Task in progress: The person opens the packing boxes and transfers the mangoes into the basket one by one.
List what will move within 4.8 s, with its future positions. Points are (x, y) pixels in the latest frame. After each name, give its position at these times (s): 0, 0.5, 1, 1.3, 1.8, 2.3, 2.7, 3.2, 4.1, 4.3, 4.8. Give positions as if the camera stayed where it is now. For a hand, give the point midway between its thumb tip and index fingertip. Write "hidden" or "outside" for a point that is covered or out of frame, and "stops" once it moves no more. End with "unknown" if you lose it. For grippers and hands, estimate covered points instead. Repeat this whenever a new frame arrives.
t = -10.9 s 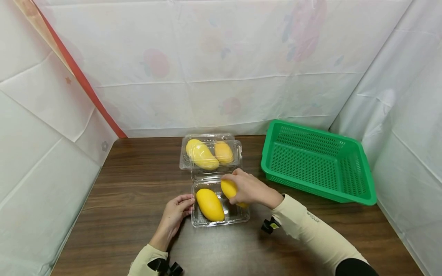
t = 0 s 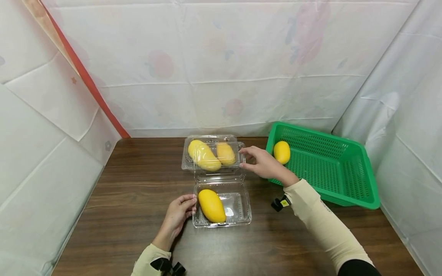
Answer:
right hand: (233, 160) (226, 169) (218, 179) (213, 181) (209, 192) (206, 198) (204, 201) (203, 204) (199, 205) stops

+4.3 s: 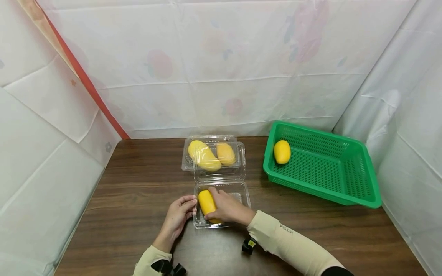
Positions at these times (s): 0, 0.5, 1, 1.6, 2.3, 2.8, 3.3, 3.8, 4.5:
large yellow mango: (211, 207) (211, 207) (211, 208) (212, 209) (213, 209) (214, 207) (215, 205) (214, 201) (216, 196)
right hand: (199, 205) (200, 206) (201, 205) (201, 207) (203, 206) (204, 204) (204, 202) (204, 198) (206, 194)

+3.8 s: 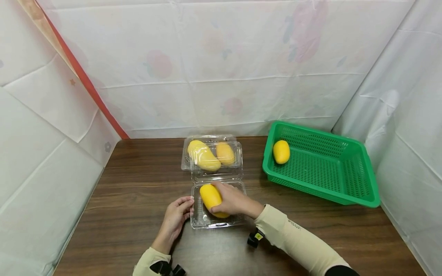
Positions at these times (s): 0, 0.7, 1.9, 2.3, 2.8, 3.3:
large yellow mango: (214, 201) (215, 196) (223, 186) (225, 183) (230, 178) (235, 173)
right hand: (204, 198) (205, 194) (213, 183) (216, 178) (220, 173) (226, 167)

